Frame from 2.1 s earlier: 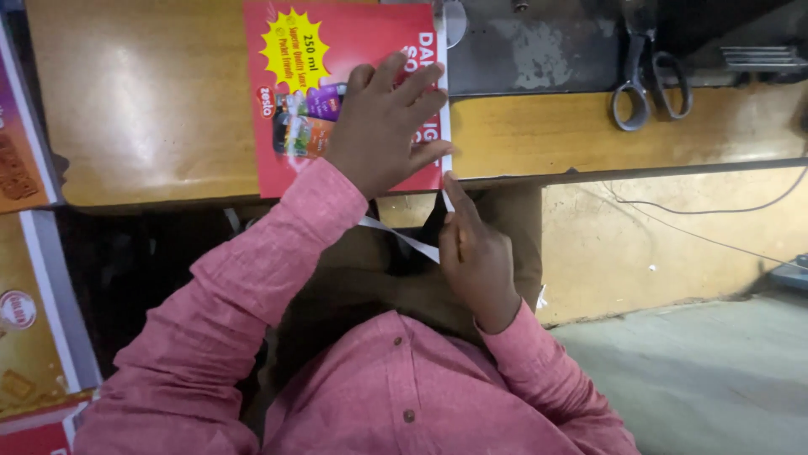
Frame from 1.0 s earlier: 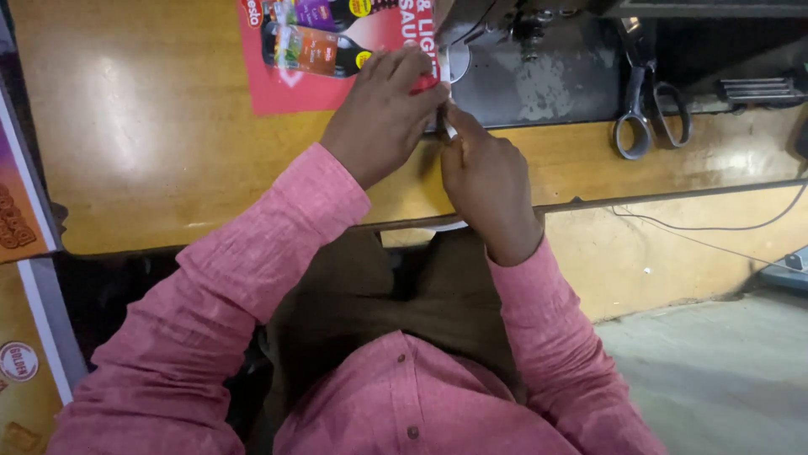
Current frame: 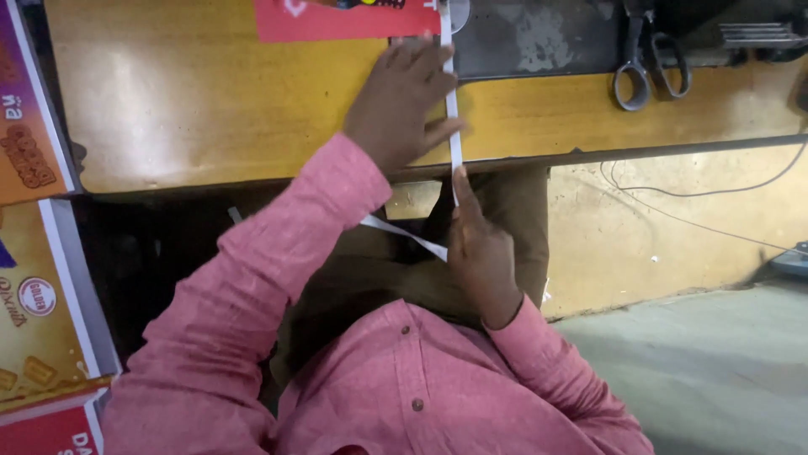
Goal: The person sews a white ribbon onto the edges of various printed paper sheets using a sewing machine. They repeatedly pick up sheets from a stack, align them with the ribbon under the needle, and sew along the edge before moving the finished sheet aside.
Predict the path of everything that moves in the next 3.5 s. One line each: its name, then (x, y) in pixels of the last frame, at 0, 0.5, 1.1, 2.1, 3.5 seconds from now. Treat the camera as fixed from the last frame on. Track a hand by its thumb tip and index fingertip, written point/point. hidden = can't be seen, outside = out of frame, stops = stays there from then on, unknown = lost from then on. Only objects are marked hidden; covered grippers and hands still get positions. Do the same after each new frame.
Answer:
red soy sauce sheet: (347, 18) (346, 2) hidden hidden hidden
white ribbon: (456, 152) (453, 144) (452, 140) (450, 105) (449, 109)
left hand: (465, 125)/(460, 85) (461, 155)/(455, 124) (470, 159)/(457, 130) (438, 93)/(451, 87) outside
right hand: (460, 217)/(461, 175) (457, 216)/(458, 176) (452, 216)/(449, 169) (458, 128)/(452, 94) (632, 82)/(648, 61)

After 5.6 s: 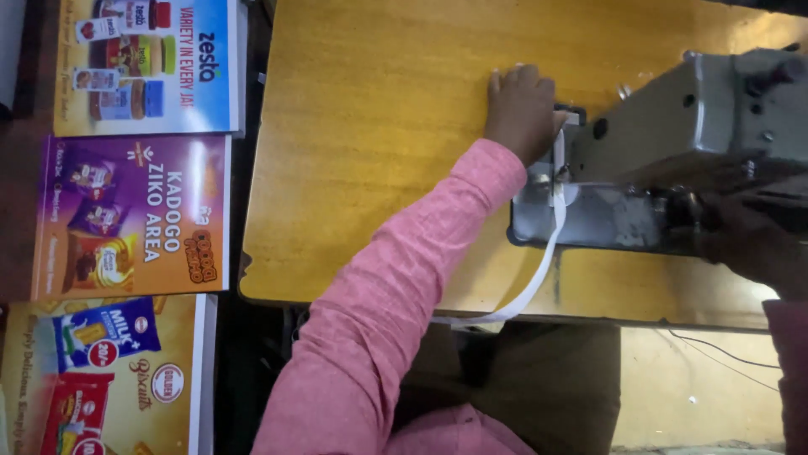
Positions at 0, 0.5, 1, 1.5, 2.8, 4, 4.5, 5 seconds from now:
white ribbon: (550, 253) (558, 253) (569, 302) (563, 269) (563, 289) (556, 295) (557, 278) (558, 279)
black-handled scissors: (692, 215) (719, 227) stops
left hand: (572, 116)/(550, 91) (562, 286)/(550, 260) (580, 421)/(545, 413) (580, 281)/(576, 231) (579, 306)/(561, 266) (550, 261)/(552, 245) (264, 15)/outside outside/(237, 2)
right hand: (709, 238)/(716, 225) (639, 302)/(643, 281) (571, 331)/(575, 288) (555, 334)/(561, 295) (560, 363)/(562, 323) (554, 351)/(558, 314) (554, 351)/(558, 316) unknown

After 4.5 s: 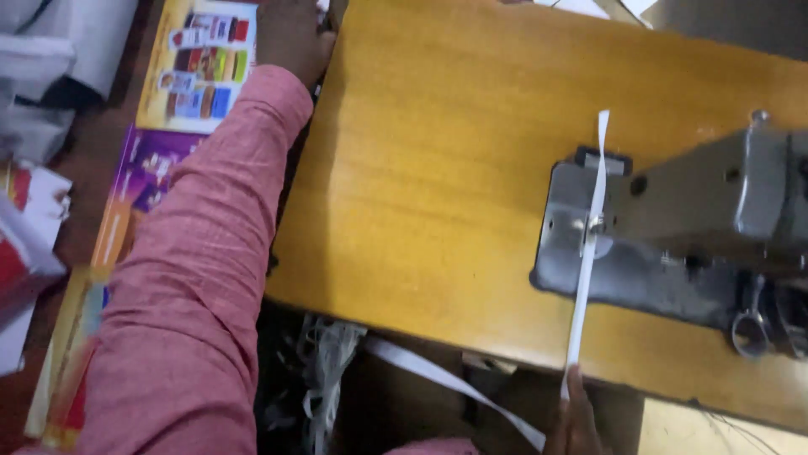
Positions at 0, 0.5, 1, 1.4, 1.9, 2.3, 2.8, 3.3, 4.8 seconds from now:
white ribbon: (577, 329) (578, 329) (578, 330) (578, 338) (585, 373) (582, 371) (577, 362) (577, 359) (581, 281)
red and white Sachet sheet: hidden outside (363, 117) (485, 259) (506, 324) (504, 306) (500, 293) (497, 268) (512, 173)
left hand: (327, 33)/(321, 13) (315, 3)/(307, 17) (351, 2)/(352, 33) (535, 332)/(529, 322) (559, 413)/(560, 402) (558, 388)/(562, 363) (584, 366)/(582, 327) (577, 355)/(580, 328) (577, 280)/(585, 267)

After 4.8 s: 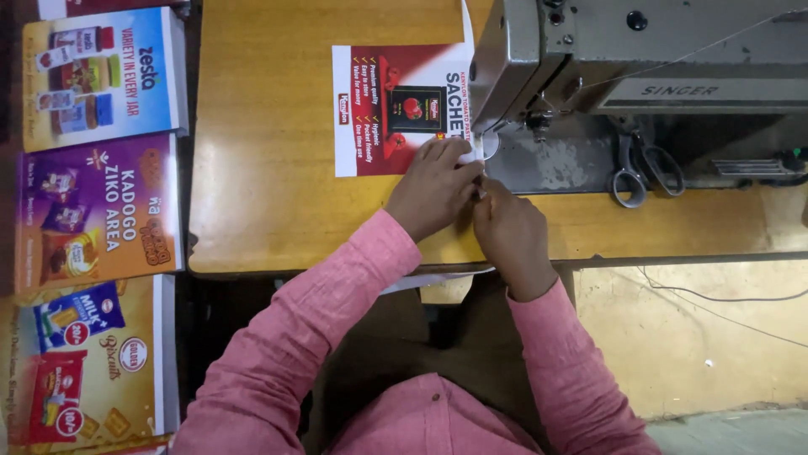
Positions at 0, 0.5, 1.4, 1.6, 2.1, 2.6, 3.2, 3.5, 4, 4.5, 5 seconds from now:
white ribbon: (480, 183) (481, 240) (479, 226) (480, 224) (483, 224) (484, 226) (484, 234) (488, 245) (493, 256) (489, 254) (487, 239)
blue and yellow Zesta sheet: (98, 78) (98, 78) (98, 78) (98, 78) (106, 102) (109, 91) (296, 155) (406, 236) (408, 236) (394, 258) (378, 252)
left hand: (475, 183)/(481, 171) (492, 231)/(485, 203) (173, 144)/(143, 121) (166, 141)/(152, 119) (133, 117)/(135, 120) (136, 129)/(139, 134) (326, 196)/(328, 199) (471, 308)/(471, 299) (473, 283)/(475, 270) (463, 256)/(459, 227) (497, 252)/(486, 209)
right hand: (484, 202)/(482, 189) (485, 291)/(482, 254) (489, 303)/(487, 272) (493, 303)/(489, 271) (495, 302)/(491, 269) (493, 302)/(492, 269) (491, 303)/(490, 269) (497, 302)/(491, 263) (506, 301)/(498, 266) (503, 305)/(499, 267) (491, 313)/(489, 272)

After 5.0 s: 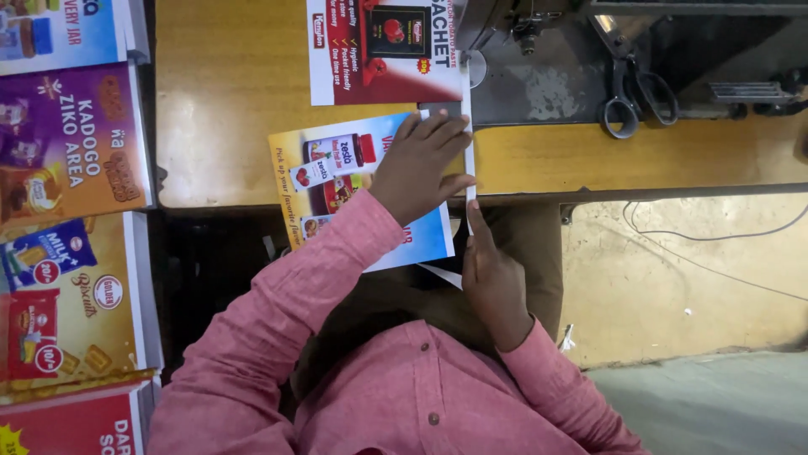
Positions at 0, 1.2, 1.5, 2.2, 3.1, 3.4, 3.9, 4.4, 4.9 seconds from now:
blue and yellow Zesta sheet: (360, 192) (363, 169) (368, 170) (389, 156) (389, 161) (387, 160) (385, 124) (387, 116) (388, 94)
left hand: (480, 181)/(470, 138) (453, 211)/(456, 151) (432, 240)/(443, 191) (468, 208)/(464, 166) (465, 169)/(477, 137) (478, 181)/(470, 149) (470, 149)/(468, 122) (473, 158)/(468, 130) (458, 168)/(468, 158)
right hand: (472, 242)/(471, 200) (473, 221)/(475, 186) (481, 219)/(477, 183) (472, 223)/(476, 188) (472, 222)/(470, 185) (469, 222)/(466, 189) (473, 196)/(472, 165) (476, 233)/(473, 192) (477, 210)/(469, 175)

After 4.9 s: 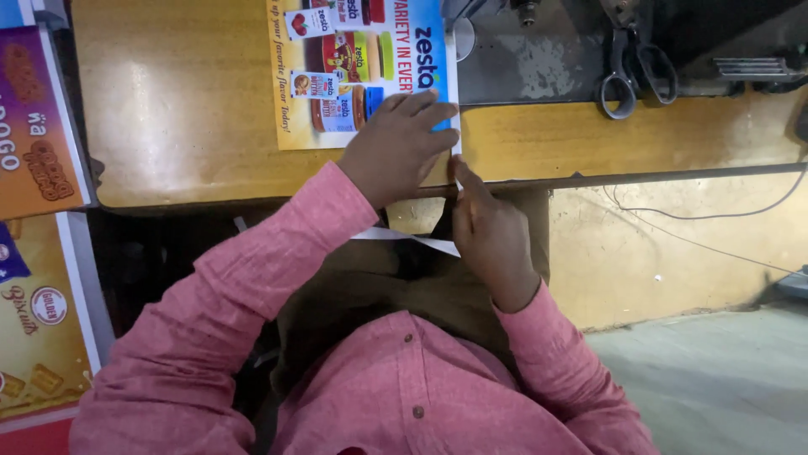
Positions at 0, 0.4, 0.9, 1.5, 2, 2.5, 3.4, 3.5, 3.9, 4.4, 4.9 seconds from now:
white ribbon: (456, 154) (456, 128) (456, 94) (453, 126) (454, 156) (453, 157) (452, 156) (455, 157) (454, 161) (461, 153) (469, 188)
blue and yellow Zesta sheet: (362, 66) (360, 25) outside (348, 0) stops
purple and orange Kadogo sheet: (35, 124) (35, 124) (35, 124) (35, 124) (35, 124) outside outside outside (134, 170) (370, 180) (377, 183)
left hand: (444, 152)/(455, 140) (435, 112)/(445, 108) (440, 89)/(454, 76) (453, 190)/(459, 173) (69, 124)/(13, 118) (76, 158)/(37, 144) outside outside (279, 116)/(288, 119) (470, 196)/(466, 204) (447, 156)/(450, 124)
right hand: (466, 200)/(457, 161) (468, 152)/(456, 120) (462, 117)/(453, 91) (464, 231)/(464, 189) (456, 233)/(461, 196) (456, 233)/(462, 196) (454, 237)/(461, 198) (454, 235)/(458, 195) (462, 230)/(466, 186) (489, 223)/(463, 217) (474, 232)/(474, 188)

